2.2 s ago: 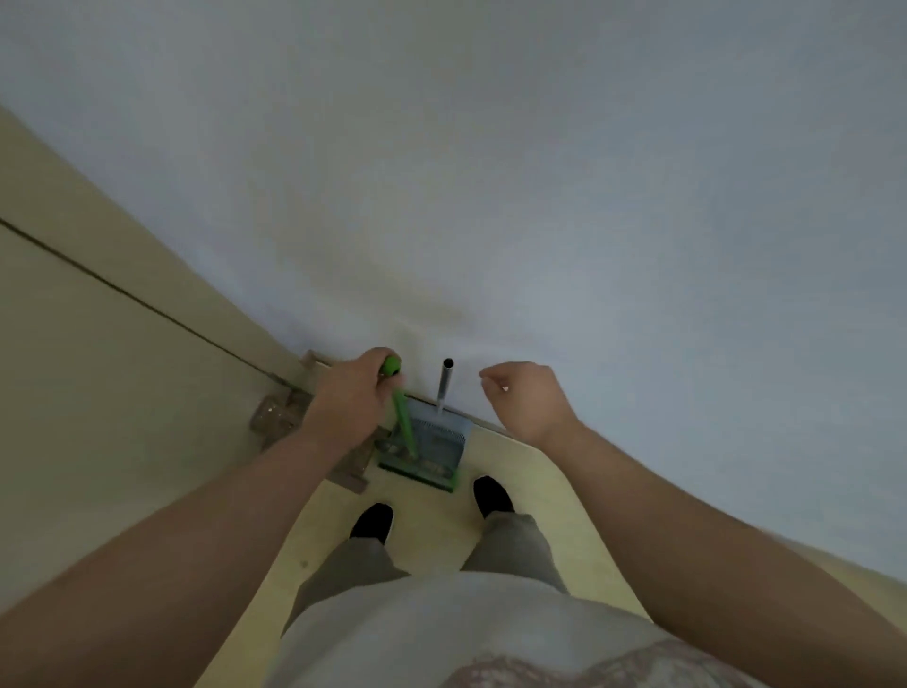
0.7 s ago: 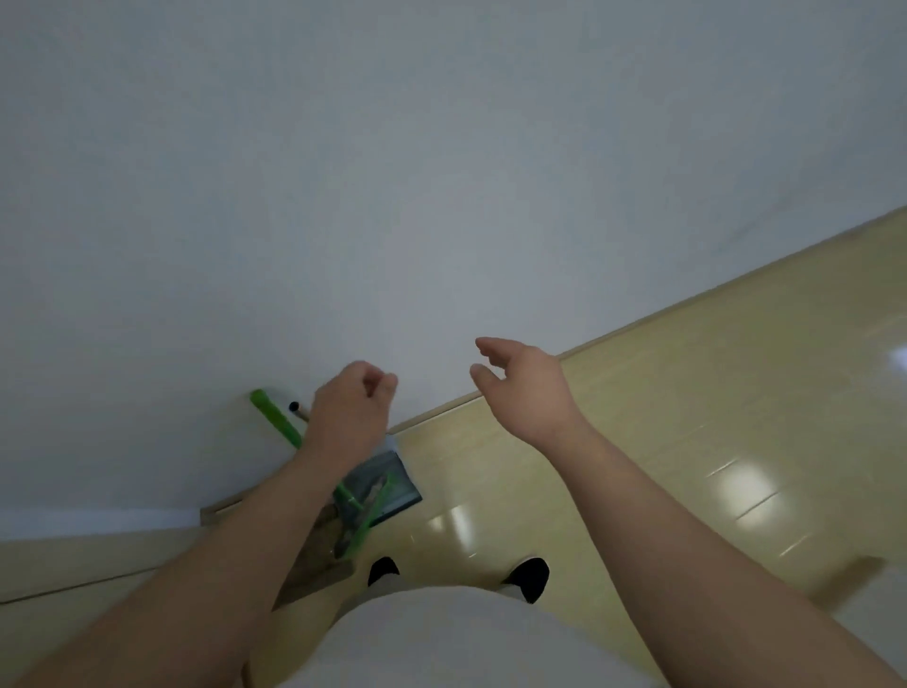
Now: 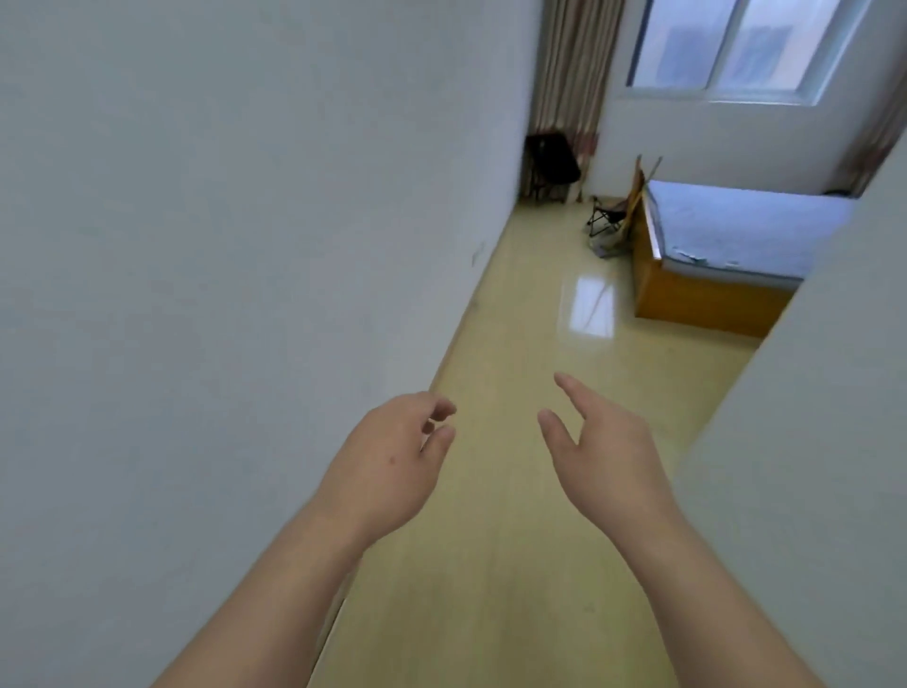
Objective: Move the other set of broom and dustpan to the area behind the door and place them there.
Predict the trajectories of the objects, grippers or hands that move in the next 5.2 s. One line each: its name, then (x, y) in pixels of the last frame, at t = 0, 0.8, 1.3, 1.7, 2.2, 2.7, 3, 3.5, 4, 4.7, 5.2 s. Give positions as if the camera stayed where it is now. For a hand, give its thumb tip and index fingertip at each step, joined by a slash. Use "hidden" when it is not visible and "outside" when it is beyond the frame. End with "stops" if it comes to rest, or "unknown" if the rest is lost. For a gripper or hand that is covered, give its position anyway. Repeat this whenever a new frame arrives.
left hand: (445, 417)/(456, 401) (501, 253)/(507, 249) (533, 192)/(537, 192) (534, 168)/(538, 168) (563, 142)/(567, 143) (575, 126)/(577, 128) (578, 127)/(581, 128) (601, 118)/(604, 119) (607, 113)/(609, 114) (630, 120)/(633, 120) (656, 136)/(661, 137)
right hand: (546, 412)/(555, 370) (550, 265)/(563, 250) (570, 202)/(580, 194) (567, 167)/(573, 162) (587, 149)/(594, 146) (599, 132)/(604, 130) (602, 128)/(607, 126) (619, 121)/(623, 119) (623, 114)/(626, 114) (639, 119)/(639, 121) (654, 125)/(661, 123)

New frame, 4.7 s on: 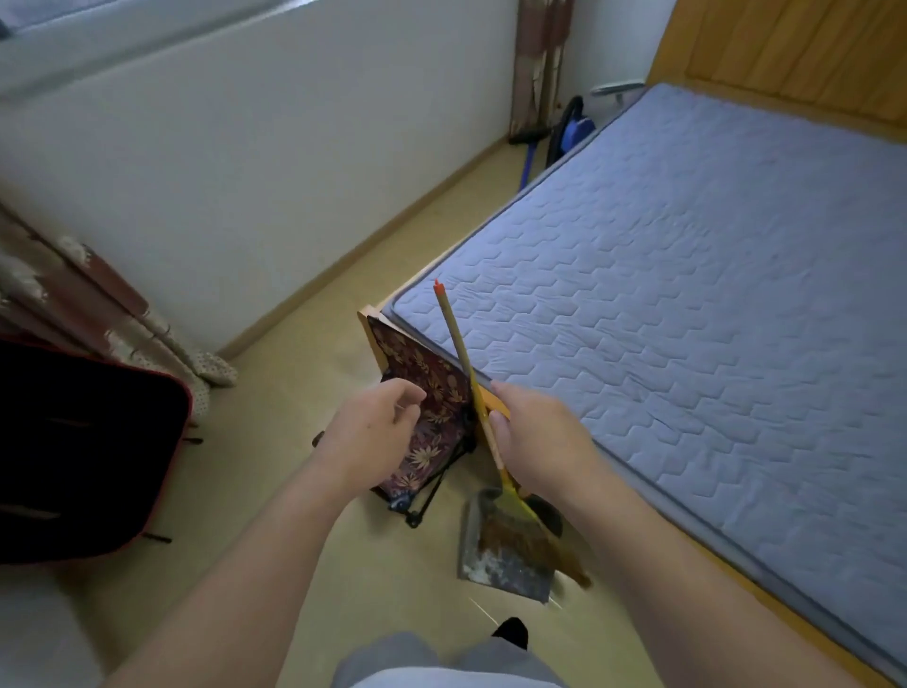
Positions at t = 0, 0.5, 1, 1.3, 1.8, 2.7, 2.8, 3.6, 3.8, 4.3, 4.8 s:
yellow broom with red-tipped wooden handle: (485, 421) (472, 393) (471, 405) (480, 419) (498, 452) (501, 514) (499, 512) (612, 566) (663, 620) outside outside
gray metal dustpan with wooden handle: (505, 550) (505, 550) (505, 550) (505, 550) (505, 550) (507, 518) (502, 519) (496, 592) (550, 685) outside hidden
left hand: (411, 402)/(425, 394) (448, 290)/(448, 272) (445, 304)/(448, 283) (446, 295)/(450, 283) (462, 337)/(466, 336) (500, 450)/(508, 433) (508, 445)/(516, 421) (711, 538)/(717, 532) outside unknown
right hand: (493, 406)/(488, 397) (492, 314)/(497, 281) (473, 314)/(490, 286) (480, 327)/(501, 306) (519, 383)/(549, 361) (539, 481)/(542, 464) (531, 483)/(537, 470) (674, 635)/(692, 648) outside unknown

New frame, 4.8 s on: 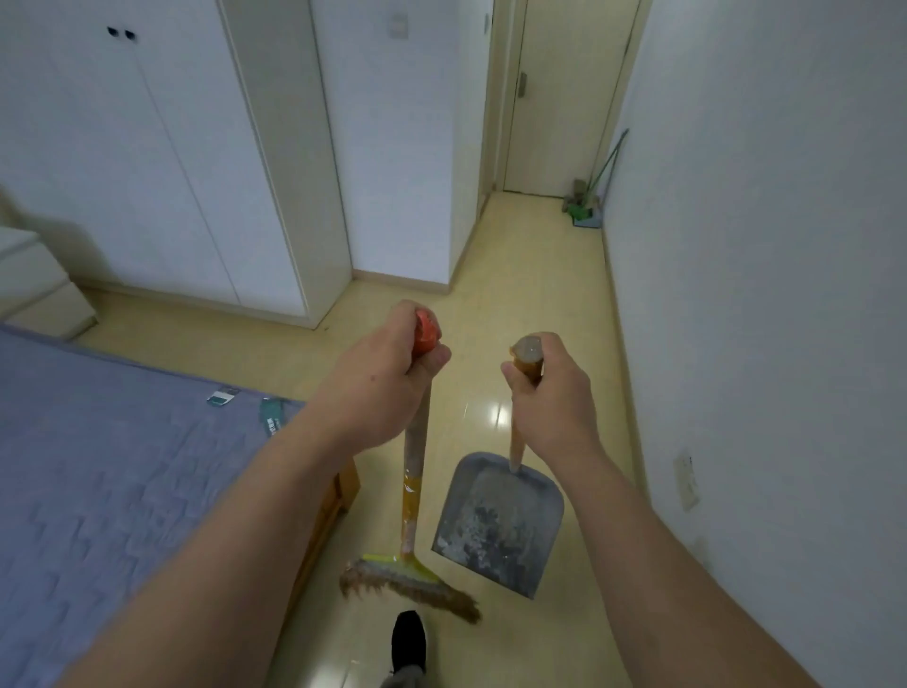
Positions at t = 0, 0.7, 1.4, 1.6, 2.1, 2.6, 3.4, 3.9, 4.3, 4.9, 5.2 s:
yellow broom with red-tipped wooden handle: (412, 479) (488, 251) (521, 176) (524, 154) (546, 131) (555, 111) (561, 89) (561, 85) (571, 82) (591, 97) (595, 99)
gray metal dustpan with wooden handle: (499, 521) (531, 337) (546, 262) (547, 242) (561, 212) (568, 192) (564, 168) (565, 168) (572, 168) (581, 189) (588, 191)
left hand: (446, 342)/(436, 335) (512, 189)/(506, 191) (534, 135)/(529, 135) (537, 126)/(533, 125) (554, 108)/(551, 107) (559, 94)/(558, 92) (564, 79)/(564, 78) (566, 79)/(566, 78) (574, 82)/(574, 80) (586, 102)/(588, 100) (590, 105)/(591, 104)
right hand: (509, 361)/(519, 351) (560, 213)/(566, 208) (571, 157)/(574, 153) (574, 144)/(578, 141) (588, 123)/(590, 120) (587, 108)/(589, 106) (593, 93)/(595, 93) (595, 97)/(598, 97) (598, 103)/(604, 103) (611, 128)/(611, 130) (615, 135)/(616, 130)

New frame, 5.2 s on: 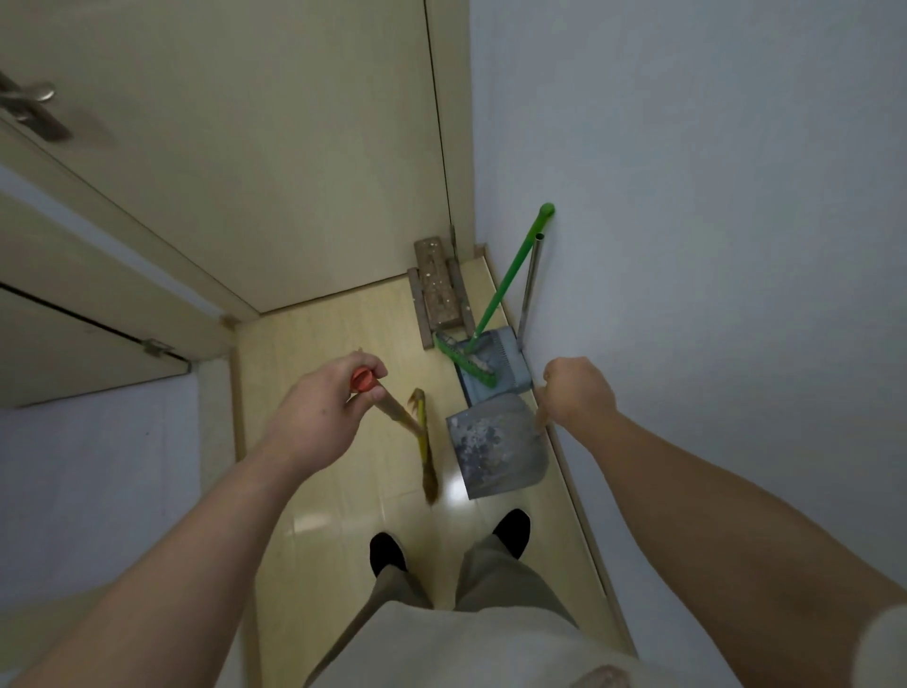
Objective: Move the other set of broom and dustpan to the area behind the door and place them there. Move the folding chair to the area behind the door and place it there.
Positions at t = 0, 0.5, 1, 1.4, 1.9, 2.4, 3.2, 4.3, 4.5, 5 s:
yellow broom with red-tipped wooden handle: (404, 418) (438, 399) (493, 394) (516, 382) (517, 349) (524, 367) (591, 596) hidden hidden hidden
left hand: (383, 387)/(387, 375) (414, 373)/(417, 362) (480, 337)/(481, 328) (551, 309)/(540, 307) (615, 317)/(605, 305) (629, 323)/(606, 318) unknown
right hand: (554, 391)/(559, 392) (561, 382)/(554, 381) (559, 398)/(562, 389) (576, 400)/(574, 391) (561, 370)/(589, 364) (590, 483)/(635, 491) unknown

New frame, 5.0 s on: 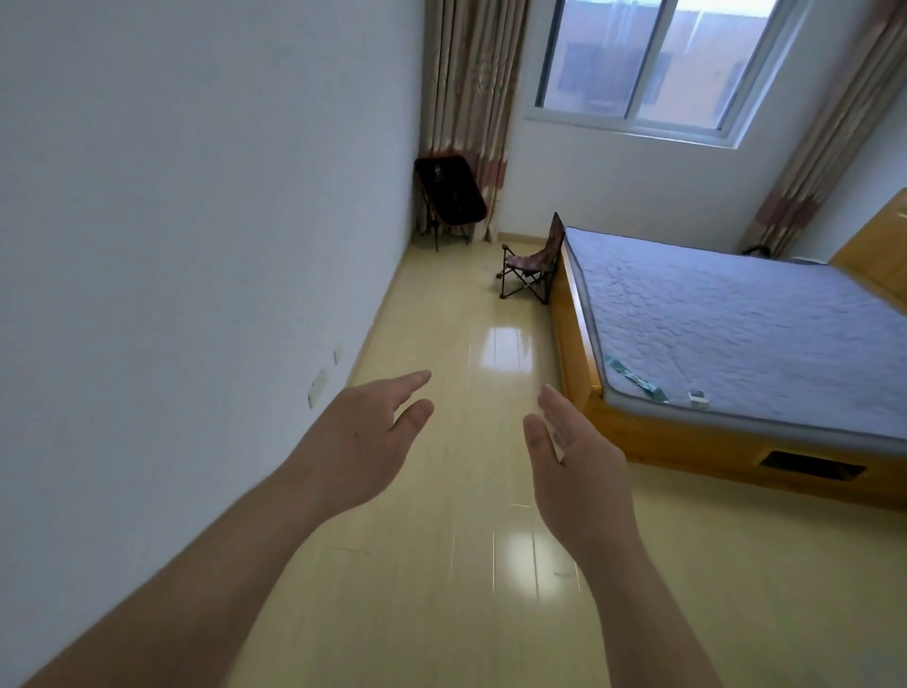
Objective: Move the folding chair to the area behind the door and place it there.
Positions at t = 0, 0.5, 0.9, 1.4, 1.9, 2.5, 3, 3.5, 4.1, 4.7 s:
left hand: (426, 399)/(430, 363) (458, 255)/(458, 246) (495, 204)/(496, 200) (491, 164)/(491, 163) (470, 143)/(471, 143) (483, 130)/(484, 132) (488, 126)/(490, 127) (519, 126)/(523, 128) (558, 132)/(560, 134) (579, 158)/(578, 159)
right hand: (530, 416)/(541, 383) (516, 261)/(523, 249) (529, 217)/(538, 210) (517, 175)/(519, 174) (498, 154)/(501, 154) (498, 141)/(500, 143) (504, 134)/(506, 137) (530, 137)/(533, 142) (561, 146)/(563, 152) (564, 168)/(563, 172)

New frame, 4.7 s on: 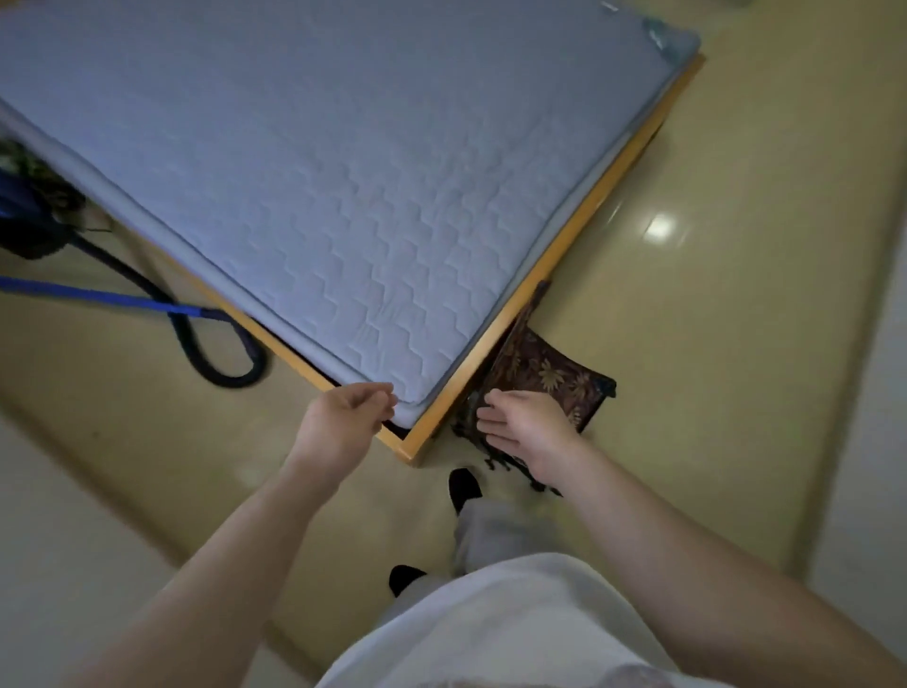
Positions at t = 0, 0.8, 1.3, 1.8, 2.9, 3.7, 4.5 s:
small floral folding chair: (541, 386) (541, 386) (551, 389) (623, 399) (877, 302) (808, 189) (840, 105)
left hand: (380, 394)/(394, 390) (462, 339)/(471, 345) (470, 330)/(475, 338) (509, 327)/(512, 337) (793, 282)/(800, 259) (859, 34)/(849, 33) outside
right hand: (490, 396)/(481, 403) (492, 404)/(472, 403) (525, 382)/(516, 380) (574, 434)/(551, 432) outside outside outside

